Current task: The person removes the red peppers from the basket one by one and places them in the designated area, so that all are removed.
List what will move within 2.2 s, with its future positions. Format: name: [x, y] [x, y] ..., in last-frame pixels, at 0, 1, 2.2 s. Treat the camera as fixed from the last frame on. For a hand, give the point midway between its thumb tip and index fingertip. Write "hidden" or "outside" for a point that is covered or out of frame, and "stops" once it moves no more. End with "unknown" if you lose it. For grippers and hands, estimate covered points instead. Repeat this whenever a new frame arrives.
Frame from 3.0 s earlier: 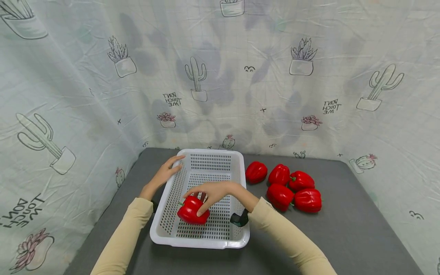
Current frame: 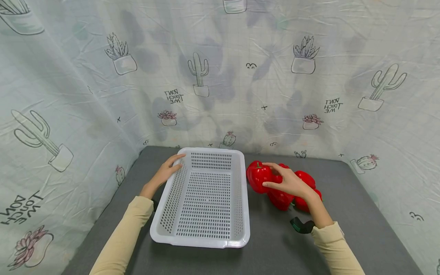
red bell pepper: [260, 176] [258, 189] [259, 190]
right hand: [262, 176] [256, 186] [257, 185]

